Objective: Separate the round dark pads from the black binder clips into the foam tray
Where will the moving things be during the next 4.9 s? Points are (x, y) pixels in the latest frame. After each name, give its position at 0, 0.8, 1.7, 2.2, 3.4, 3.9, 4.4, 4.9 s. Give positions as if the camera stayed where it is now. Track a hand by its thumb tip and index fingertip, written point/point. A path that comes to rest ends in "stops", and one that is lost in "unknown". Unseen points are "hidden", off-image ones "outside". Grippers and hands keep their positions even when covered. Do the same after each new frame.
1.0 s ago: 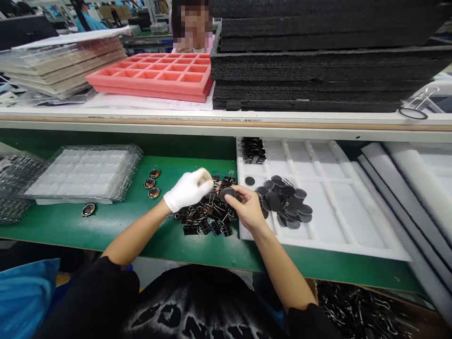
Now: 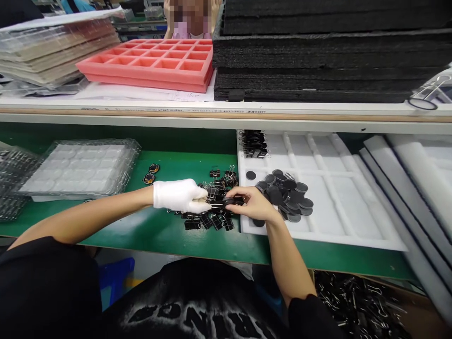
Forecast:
round dark pad with binder clip attached: (230, 201) (251, 155) (254, 161) stops
black binder clip: (218, 203) (245, 155) (250, 160) hidden hidden hidden hidden hidden
round metal watch case: (154, 169) (154, 169) (154, 169) (167, 168) (188, 174) (189, 173) (193, 173) (197, 171)
round dark pad: hidden hidden (271, 178) (218, 174) (189, 172) (190, 171) (194, 172) (197, 170)
left hand: (210, 208)/(193, 205) (242, 157)/(236, 158) (197, 154)/(198, 150) (174, 172)/(168, 169) (192, 176)/(188, 170) (195, 176)/(189, 170) (196, 176)/(193, 169) (199, 176)/(198, 168)
right hand: (226, 207)/(224, 201) (270, 177)/(284, 151) (273, 179)/(268, 176) (221, 173)/(218, 169) (212, 179)/(211, 177) (205, 155)/(200, 149) (203, 148)/(206, 150) (207, 148)/(209, 150)

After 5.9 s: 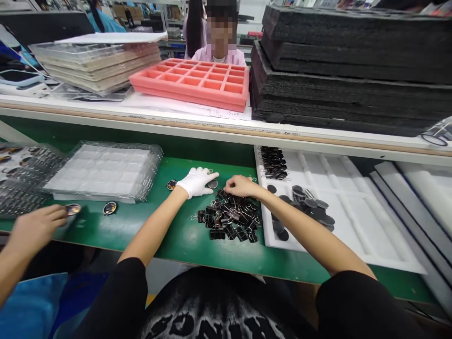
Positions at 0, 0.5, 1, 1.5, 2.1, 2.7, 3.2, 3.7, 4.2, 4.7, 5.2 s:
round metal watch case: (212, 185) (209, 183) (213, 185) (219, 184) (220, 181) (260, 173) hidden hidden hidden hidden hidden
round metal watch case: (177, 194) (177, 194) (177, 194) (177, 194) (177, 194) (177, 194) (177, 194) (177, 194) (177, 194) (203, 186) (211, 182)
round dark pad: (212, 184) (209, 181) (213, 184) (219, 183) (220, 181) (260, 172) hidden hidden hidden hidden hidden
black binder clip: (208, 177) (202, 180) (209, 184) (215, 183) (215, 183) (254, 173) hidden hidden hidden hidden hidden
black binder clip: (227, 191) (224, 182) (223, 182) (225, 183) (225, 180) (265, 171) hidden hidden hidden hidden hidden
round dark pad: hidden hidden hidden hidden hidden hidden hidden hidden (299, 191) (253, 180) (213, 179)
left hand: (212, 191)/(218, 176) (204, 186)/(197, 178) (214, 190)/(210, 181) (222, 189)/(217, 179) (212, 171)/(212, 185) (210, 166)/(216, 179) (215, 167)/(217, 175) (216, 169)/(219, 176) (176, 196)/(161, 184) (208, 190)/(202, 179) (217, 188)/(212, 178)
right hand: (225, 189)/(229, 195) (221, 173)/(230, 181) (219, 159)/(220, 158) (226, 160)/(225, 160) (224, 185)/(223, 180) (266, 173)/(261, 168) unknown

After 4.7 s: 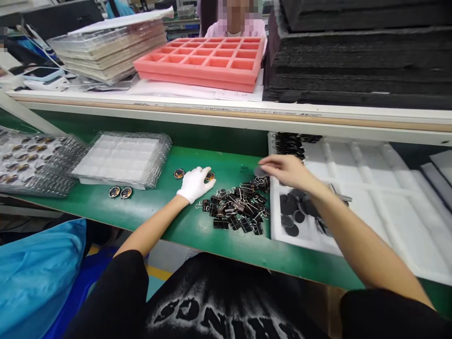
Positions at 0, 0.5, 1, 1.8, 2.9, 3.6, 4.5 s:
round metal watch case: (209, 176) (217, 172) (218, 171) (214, 171) (213, 173) stops
round dark pad: (260, 170) (219, 169) (219, 169) (214, 169) (214, 171) stops
black binder clip: hidden hidden (240, 186) (242, 165) (222, 166) (223, 174) (219, 170)
left hand: (214, 179)/(208, 169) (223, 178)/(218, 168) (217, 169)/(217, 168) (221, 175)/(216, 160) (218, 176)/(212, 169) (216, 180)/(213, 172) (219, 183)/(213, 161)
right hand: (258, 167)/(256, 166) (219, 170)/(220, 167) (240, 191)/(235, 184) (245, 168)/(246, 166) (216, 155)/(222, 159) (221, 150)/(222, 154) (229, 181)/(237, 180)

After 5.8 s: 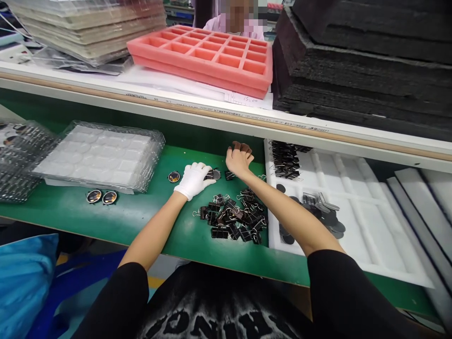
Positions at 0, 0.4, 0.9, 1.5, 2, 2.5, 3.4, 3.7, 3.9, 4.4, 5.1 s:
round metal watch case: (215, 175) (221, 176) (224, 176) (222, 182) (318, 154) hidden hidden hidden hidden hidden hidden
round metal watch case: (174, 176) (174, 176) (174, 176) (174, 176) (174, 176) (174, 176) (174, 176) (174, 176) (174, 176) (210, 174) (216, 176)
round dark pad: (215, 174) (221, 175) (224, 175) (223, 181) (319, 153) hidden hidden hidden hidden hidden hidden
black binder clip: (210, 174) (215, 176) (219, 175) (217, 181) (310, 152) hidden hidden hidden hidden hidden hidden
black binder clip: (230, 175) (231, 176) (229, 175) (229, 181) (326, 154) hidden hidden hidden hidden hidden hidden
round dark pad: hidden hidden hidden hidden (280, 186) (280, 186) (280, 186) (280, 186) (280, 186) (280, 186) (225, 172)
left hand: (214, 180)/(210, 171) (219, 181)/(214, 172) (223, 181)/(219, 172) (214, 166)/(214, 182) (211, 162)/(213, 169) (210, 163)/(212, 169) (211, 166)/(213, 169) (200, 179)/(200, 172) (185, 182)/(169, 165) (217, 178)/(213, 162) (223, 181)/(214, 162)
right hand: (229, 148)/(232, 144) (235, 151)/(233, 152) (234, 150)/(233, 152) (225, 182)/(223, 179) (319, 155)/(315, 149) (308, 149)/(312, 139) unknown

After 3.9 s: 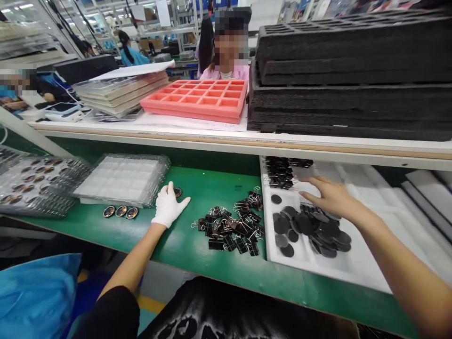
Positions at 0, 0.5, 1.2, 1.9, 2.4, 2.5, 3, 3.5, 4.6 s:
round metal watch case: (177, 192) (209, 189) (214, 191) (214, 190) (212, 190) (212, 190) (214, 196) (217, 196) (213, 195)
round dark pad: (276, 199) (276, 199) (221, 187) (215, 188) (213, 188) (213, 188) (215, 195) (218, 195) (214, 193)
black binder clip: hidden hidden hidden (240, 203) (226, 191) (226, 191) (227, 194) (229, 195) (219, 190)
left hand: (187, 197)/(174, 183) (215, 192)/(212, 178) (221, 195)/(212, 179) (218, 193)/(212, 187) (215, 193)/(211, 187) (215, 193)/(211, 187) (217, 199)/(213, 193) (220, 200)/(216, 194) (218, 201)/(216, 185)
right hand: (299, 190)/(295, 180) (280, 200)/(275, 194) (225, 188)/(223, 188) (238, 210)/(234, 206) (226, 186)/(233, 192) (224, 185)/(235, 191) (223, 170)/(225, 173) (232, 170)/(233, 173) (223, 210)/(235, 215)

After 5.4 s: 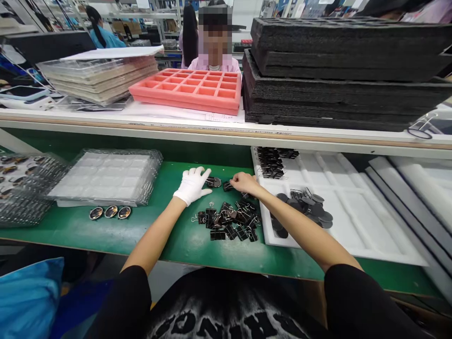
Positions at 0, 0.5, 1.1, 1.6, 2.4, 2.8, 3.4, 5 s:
round metal watch case: (216, 184) (217, 189) (223, 189) (220, 185) (265, 172) (298, 159) hidden hidden
round dark pad: (216, 182) (217, 187) (223, 187) (220, 184) (265, 171) (298, 158) hidden hidden
black binder clip: (210, 181) (211, 187) (217, 187) (214, 184) (259, 173) (290, 157) hidden hidden
black binder clip: (227, 186) (227, 188) (229, 188) (226, 186) (271, 170) (305, 158) hidden hidden
left hand: (211, 190)/(210, 174) (210, 191)/(213, 183) (217, 192)/(217, 183) (215, 185)/(213, 184) (203, 172)/(207, 177) (205, 173)/(208, 178) stops
right hand: (230, 181)/(234, 186) (221, 164)/(224, 167) (228, 163)/(228, 167) (233, 155)/(221, 167) (273, 172)/(266, 167) (304, 159)/(299, 154) (301, 158)/(298, 157) (299, 162)/(303, 153)

